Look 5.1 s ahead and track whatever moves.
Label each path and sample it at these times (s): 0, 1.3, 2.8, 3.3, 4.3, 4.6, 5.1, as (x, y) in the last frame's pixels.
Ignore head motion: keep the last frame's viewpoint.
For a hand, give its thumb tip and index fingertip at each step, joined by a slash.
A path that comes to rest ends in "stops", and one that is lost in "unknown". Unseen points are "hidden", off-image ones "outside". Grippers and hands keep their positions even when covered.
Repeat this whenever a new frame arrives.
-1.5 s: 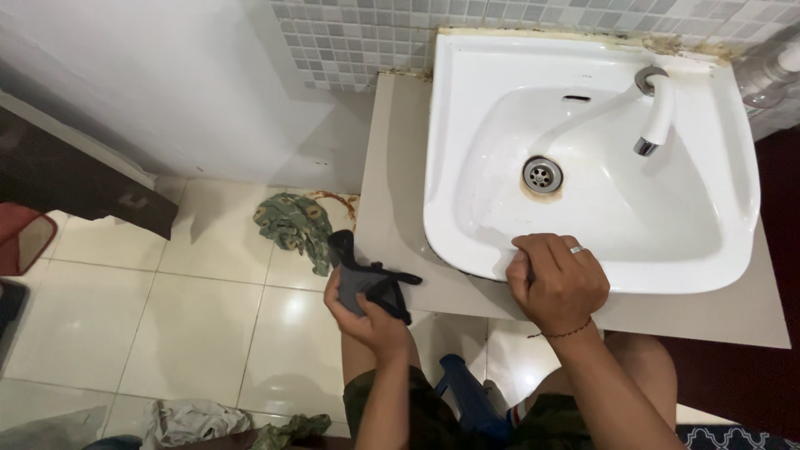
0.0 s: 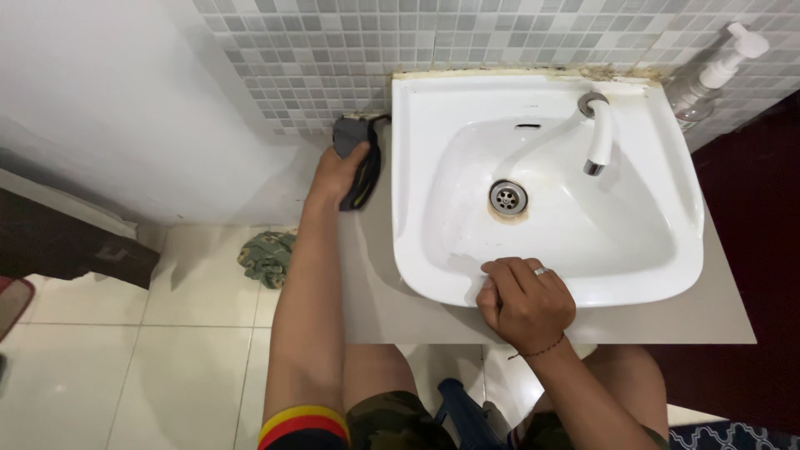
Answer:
dark gray cleaning cloth: (356, 156) (359, 196) (416, 354) (486, 375) (511, 324) (509, 322) (502, 319)
left hand: (366, 142)/(365, 148) (375, 189)/(385, 182) (422, 376)/(441, 367) (478, 418)/(504, 407) (467, 321)/(457, 324) (490, 341)/(469, 339) (456, 327)/(453, 320)
right hand: (496, 276)/(488, 268) (493, 275)/(487, 272) (482, 296)/(483, 281) (505, 370)/(498, 349) (512, 323)/(523, 280) (513, 312)/(522, 284) (516, 315)/(519, 280)

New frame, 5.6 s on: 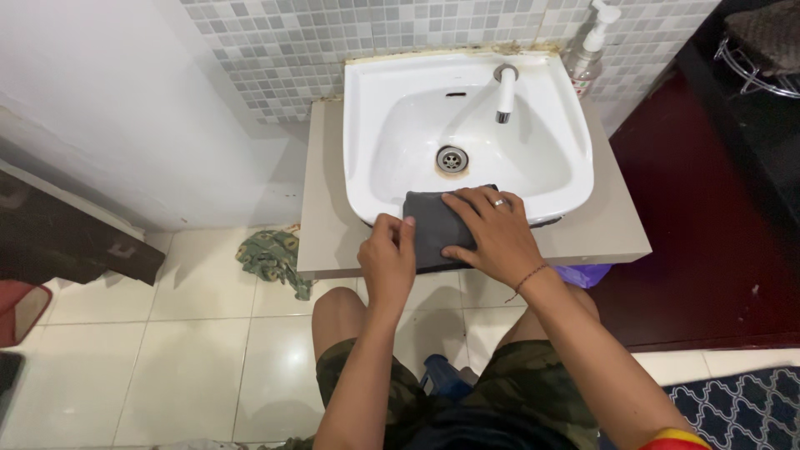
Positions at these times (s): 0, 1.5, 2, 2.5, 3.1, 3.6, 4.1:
dark gray cleaning cloth: (449, 226) (363, 161) (364, 108) (355, 177) (361, 142) (359, 116) (356, 187)
left hand: (413, 221)/(405, 233) (301, 192)/(313, 170) (311, 194)/(326, 179) (300, 202)/(319, 187) (305, 198)/(325, 186) (304, 197)/(321, 185) (301, 204)/(318, 192)
right hand: (446, 256)/(448, 198) (340, 183)/(358, 130) (336, 117)/(353, 69) (347, 209)/(346, 155) (336, 159)/(352, 107) (334, 124)/(345, 81) (348, 210)/(343, 159)

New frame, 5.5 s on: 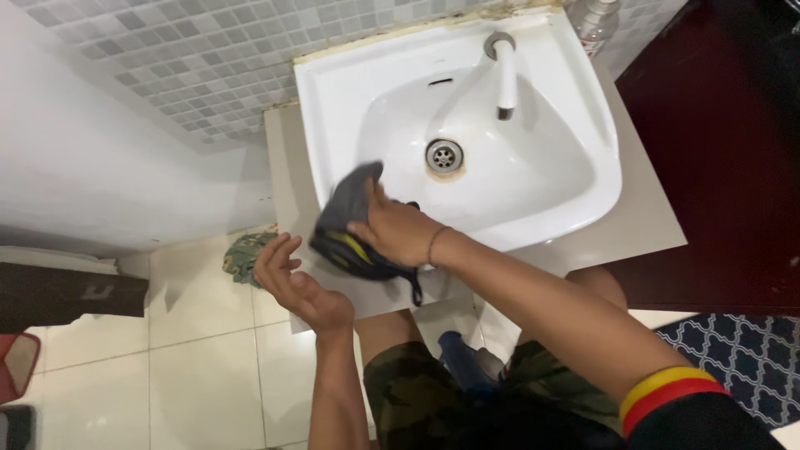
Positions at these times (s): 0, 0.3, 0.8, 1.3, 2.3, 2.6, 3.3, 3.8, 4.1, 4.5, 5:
dark gray cleaning cloth: (360, 228) (417, 249) (408, 178) (507, 154) (560, 136) (538, 76) (544, 145) (449, 165) (446, 209) (509, 177) (433, 179)
left hand: (290, 271)/(297, 236) (385, 212)/(384, 191) (398, 203)/(385, 185) (395, 202)/(384, 191) (405, 208)/(394, 198) (407, 205)/(394, 195) (409, 207)/(396, 195) (415, 196)/(398, 188) (411, 204)/(397, 198) (405, 198)/(393, 190) (404, 189)/(394, 186)
right hand: (354, 226)/(376, 179) (393, 232)/(378, 222) (403, 185)/(400, 146) (495, 164)/(485, 135) (540, 157)/(564, 87) (512, 84)/(532, 23) (532, 173)/(518, 144) (440, 188)/(422, 151) (446, 224)/(422, 203) (497, 189)/(486, 165) (424, 191)/(414, 155)

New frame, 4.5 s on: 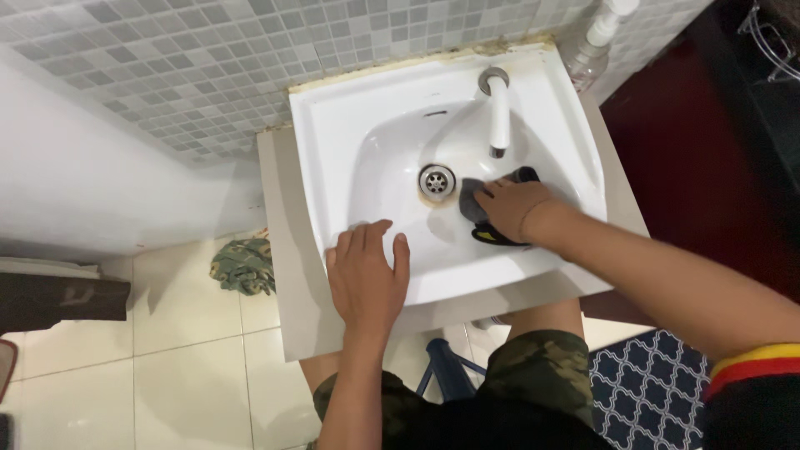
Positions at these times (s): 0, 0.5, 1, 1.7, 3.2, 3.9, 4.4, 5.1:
dark gray cleaning cloth: (499, 207) (425, 205) (394, 269) (343, 144) (575, 223) (572, 183) (577, 273) (623, 199)
left hand: (400, 236)/(388, 225) (400, 227)/(389, 222) (328, 266)/(326, 251) (309, 270)/(311, 246) (557, 262)/(532, 211) (552, 260)/(522, 228) stops
right hand: (487, 219)/(477, 194) (415, 217)/(406, 181) (394, 303)/(355, 272) (313, 146)/(307, 100) (550, 247)/(565, 200) (574, 160)/(593, 126) (606, 264)/(625, 237) (592, 202)/(602, 162)

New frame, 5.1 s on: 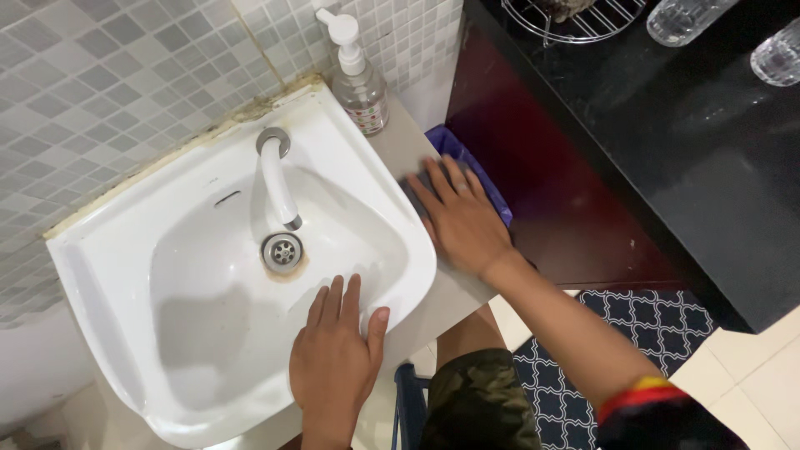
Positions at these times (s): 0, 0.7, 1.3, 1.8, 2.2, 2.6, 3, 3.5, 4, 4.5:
dark gray cleaning cloth: (448, 205) (461, 233) (446, 209) (431, 162) (475, 220) (482, 222) (431, 144) (418, 166) (475, 274) (381, 370)
left hand: (383, 308)/(353, 277) (376, 316)/(348, 282) (378, 309)/(351, 282) (379, 312)/(348, 286) (375, 312)/(346, 286) (377, 311)/(350, 283) (380, 312)/(351, 285) (379, 311)/(348, 287) (351, 347)/(339, 313) outside
right hand: (420, 219)/(413, 175) (433, 252)/(424, 210) (425, 226)/(421, 183) (408, 146)/(436, 154) (456, 215)/(487, 218) (463, 213)/(491, 223) (406, 133)/(433, 143) (403, 179)/(409, 136) (440, 292)/(441, 246) (366, 404)/(344, 371)

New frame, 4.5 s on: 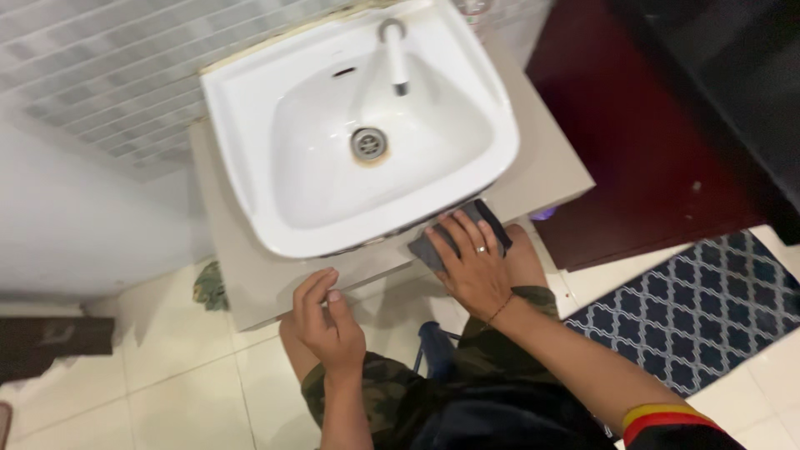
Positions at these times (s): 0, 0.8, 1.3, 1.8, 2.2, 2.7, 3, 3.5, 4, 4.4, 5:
dark gray cleaning cloth: (459, 239) (292, 304) (272, 287) (276, 299) (255, 300) (253, 259) (233, 181) (226, 149) (250, 253) (254, 283) (228, 150)
left hand: (331, 290)/(332, 274) (221, 346)/(221, 330) (223, 353)/(217, 337) (226, 299)/(229, 300) (228, 281)/(233, 269) (274, 236)/(247, 209) (256, 163)/(229, 135) (249, 133)/(227, 106) (270, 243)/(255, 207) (262, 264)/(273, 257) (235, 140)/(247, 125)
right hand: (437, 271)/(430, 229) (266, 337)/(241, 297) (215, 310)/(211, 263) (277, 310)/(250, 282) (307, 243)/(299, 232) (339, 127)/(291, 142) (350, 118)/(291, 135) (352, 123)/(298, 144) (336, 136)/(297, 155) (324, 209)/(320, 210) (300, 181)/(294, 190)

